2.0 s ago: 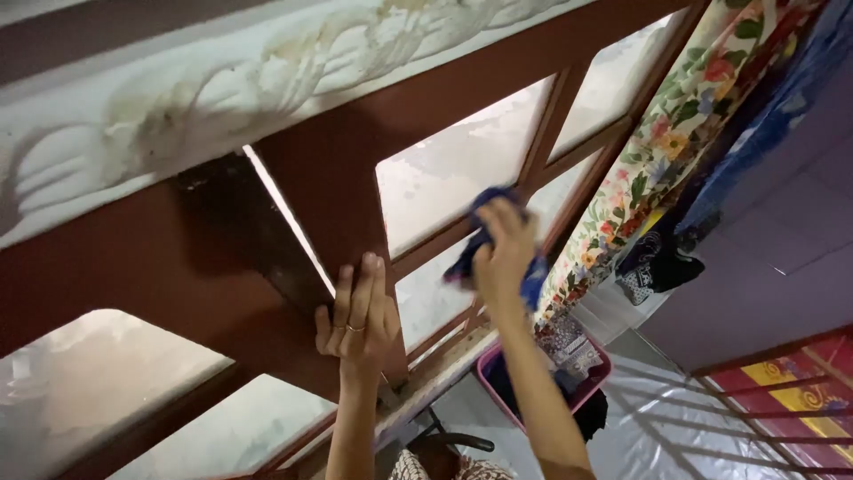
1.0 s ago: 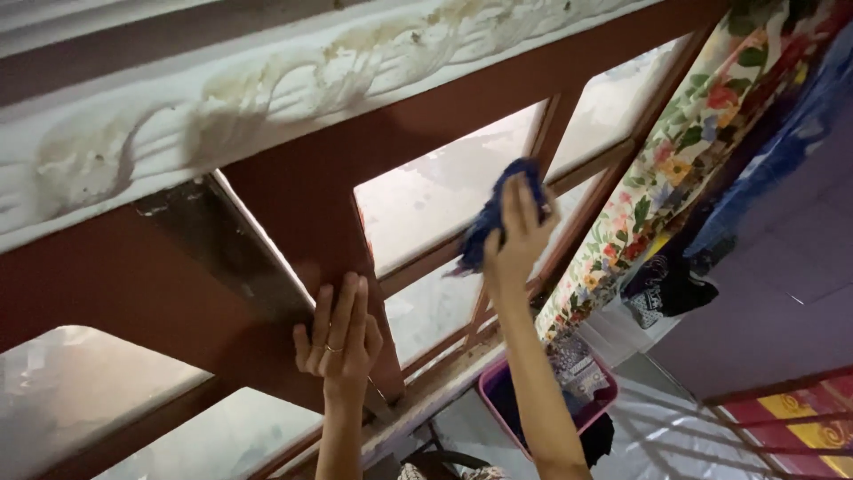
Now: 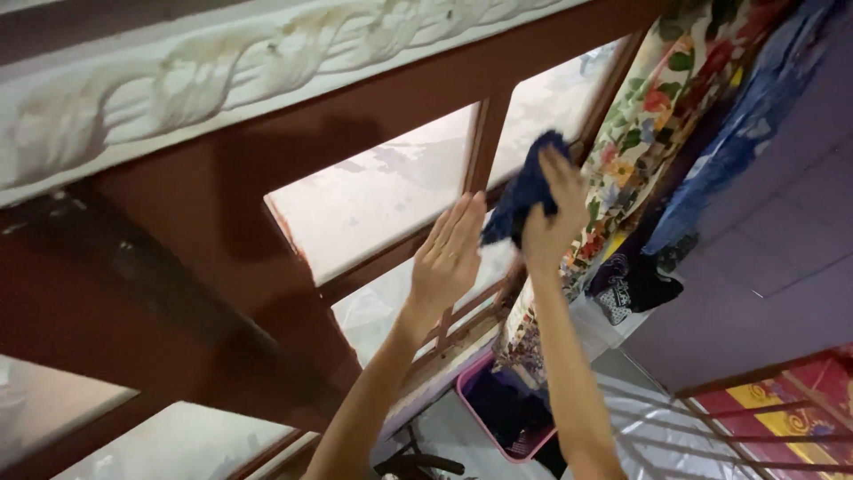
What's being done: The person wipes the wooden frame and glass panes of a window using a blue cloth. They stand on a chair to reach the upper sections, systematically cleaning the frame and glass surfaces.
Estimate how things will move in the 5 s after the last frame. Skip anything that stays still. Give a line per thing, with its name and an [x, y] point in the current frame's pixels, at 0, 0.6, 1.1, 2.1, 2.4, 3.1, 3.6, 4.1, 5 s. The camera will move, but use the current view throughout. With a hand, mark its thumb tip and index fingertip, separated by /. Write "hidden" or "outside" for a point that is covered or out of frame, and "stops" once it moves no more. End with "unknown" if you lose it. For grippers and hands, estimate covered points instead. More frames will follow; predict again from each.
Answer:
blue cloth: [529, 191] [524, 197] [570, 130] [529, 144] [578, 113] [509, 208] [524, 196] [558, 170] [515, 199]
left hand: [473, 237]/[487, 204] [479, 189]/[491, 157] [478, 190]/[490, 156] [484, 191]/[491, 158] [482, 192]/[491, 159] [482, 187]/[490, 159] [471, 193]/[490, 158] stops
right hand: [538, 197]/[539, 155] [508, 200]/[494, 177] [571, 136]/[582, 98] [515, 161]/[502, 122] [590, 110]/[602, 67] [501, 214]/[504, 186] [535, 202]/[531, 164] [570, 168]/[576, 140] [518, 214]/[502, 185]

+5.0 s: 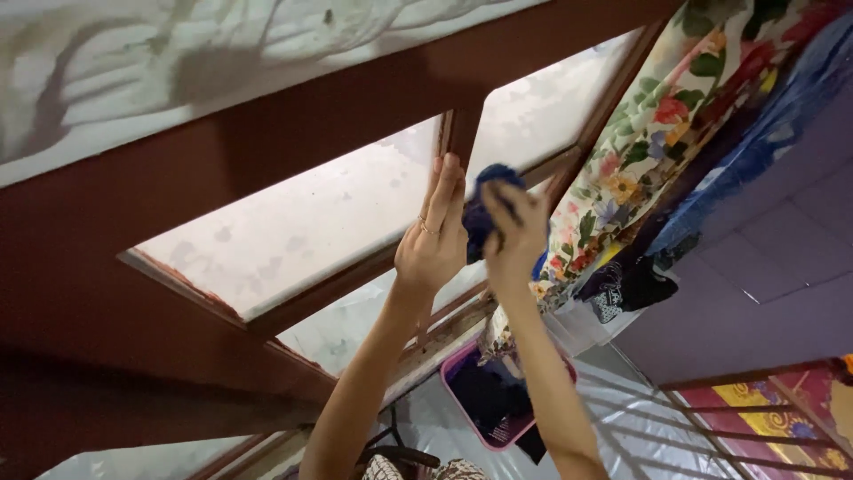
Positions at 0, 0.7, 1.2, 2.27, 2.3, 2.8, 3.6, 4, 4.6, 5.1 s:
blue cloth: [497, 211] [580, 157] [525, 232] [464, 269] [464, 274] [479, 250] [511, 239] [456, 294] [391, 304] [361, 326]
left hand: [439, 211]/[463, 172] [441, 211]/[464, 175] [447, 248]/[468, 216] [446, 287]/[445, 261] [448, 286]/[444, 261] [444, 273]/[444, 254] [441, 279]/[441, 256] [439, 277]/[438, 254] [294, 377]/[292, 357] [274, 397]/[276, 372]
right hand: [499, 230]/[484, 192] [591, 155]/[593, 115] [547, 236]/[544, 200] [454, 284]/[467, 253] [455, 286]/[470, 255] [478, 248]/[495, 225] [519, 231]/[537, 210] [450, 290]/[469, 275] [388, 296]/[403, 274] [347, 312]/[375, 282]

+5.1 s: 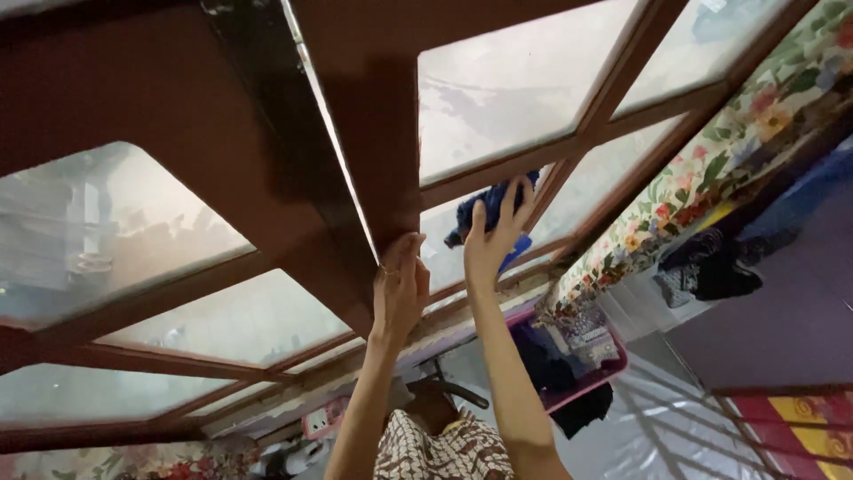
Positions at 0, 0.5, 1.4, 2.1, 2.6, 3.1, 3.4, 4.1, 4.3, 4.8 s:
blue cloth: [494, 213] [462, 266] [456, 252] [448, 242] [444, 244] [450, 282] [449, 247] [522, 201] [525, 202] [493, 251]
right hand: [483, 200]/[516, 174] [470, 252]/[491, 238] [455, 251]/[477, 228] [441, 247]/[456, 219] [429, 257]/[431, 241] [444, 297]/[431, 275] [439, 263]/[442, 231] [531, 195]/[544, 177] [530, 199]/[542, 180] [499, 250]/[513, 235]

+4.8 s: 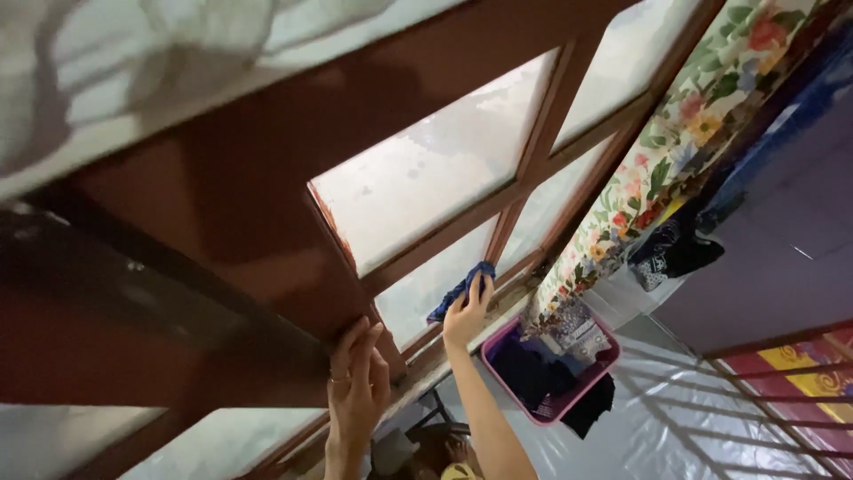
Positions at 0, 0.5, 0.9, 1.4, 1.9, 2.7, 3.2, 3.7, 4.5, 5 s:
blue cloth: [461, 292] [430, 313] [425, 293] [437, 319] [441, 266] [466, 259] [460, 285] [438, 327] [419, 343] [411, 306]
left hand: [373, 350]/[381, 330] [370, 368]/[371, 342] [367, 382]/[374, 350] [366, 377]/[372, 344] [367, 378]/[372, 343] [372, 376]/[381, 347] [371, 365]/[378, 343] [375, 368]/[379, 346] [380, 392]/[386, 361] [388, 370]/[389, 343]
right hand: [467, 290]/[478, 271] [445, 293]/[466, 279] [419, 297]/[443, 266] [447, 307]/[462, 292] [441, 262]/[465, 233] [469, 255]/[494, 224] [460, 282]/[478, 264] [446, 315]/[465, 298] [410, 352]/[408, 331] [387, 330]/[388, 304]

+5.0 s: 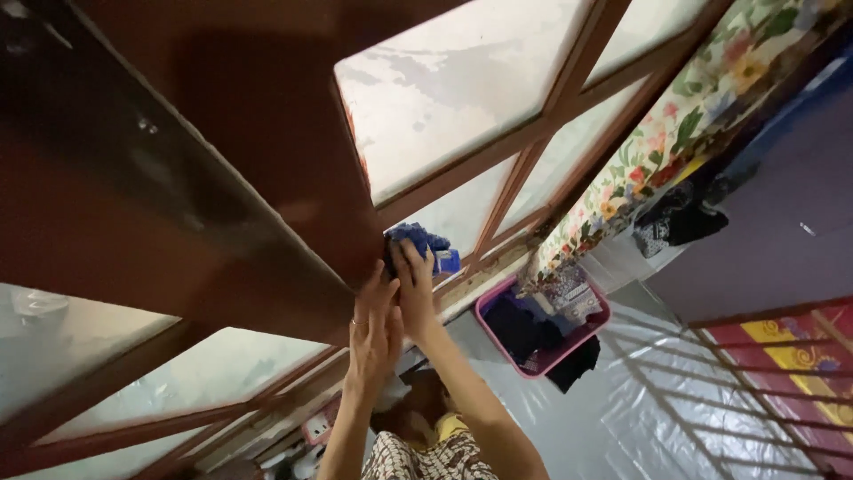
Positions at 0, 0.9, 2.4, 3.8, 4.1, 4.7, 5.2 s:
blue cloth: [420, 249] [492, 199] [626, 117] [564, 159] [525, 203] [575, 145] [631, 108]
left hand: [396, 307]/[399, 280] [426, 285]/[430, 261] [574, 152]/[600, 131] [553, 158]/[557, 137] [547, 203]/[561, 176] [574, 163]/[582, 143] [599, 140]/[610, 130]
right hand: [394, 271]/[396, 245] [478, 198]/[499, 182] [628, 119]/[647, 86] [541, 167]/[555, 142] [519, 211]/[526, 191] [565, 148]/[567, 126] [633, 105]/[648, 77]

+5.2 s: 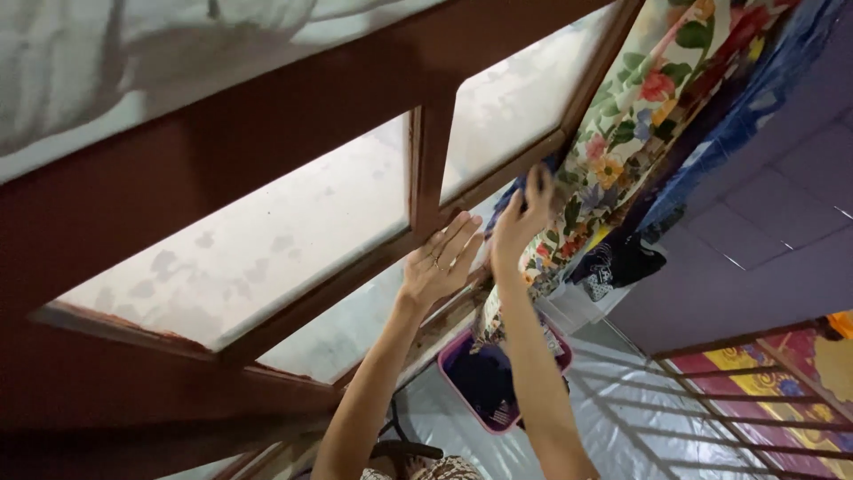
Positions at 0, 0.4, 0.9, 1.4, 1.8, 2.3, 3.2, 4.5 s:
blue cloth: [520, 196] [477, 265] [486, 214] [436, 322] [488, 237] [548, 159] [518, 142] [374, 218]
left hand: [478, 241]/[486, 232] [471, 246]/[482, 233] [472, 285]/[481, 247] [484, 280]/[484, 245] [455, 274]/[467, 247] [448, 225]/[474, 197] [431, 242]/[450, 201] outside
right hand: [522, 193]/[530, 167] [475, 257]/[490, 239] [475, 241]/[486, 217] [438, 298]/[443, 286] [479, 248]/[481, 217] [544, 159]/[542, 125] [495, 145]/[487, 107] [346, 228]/[346, 174]

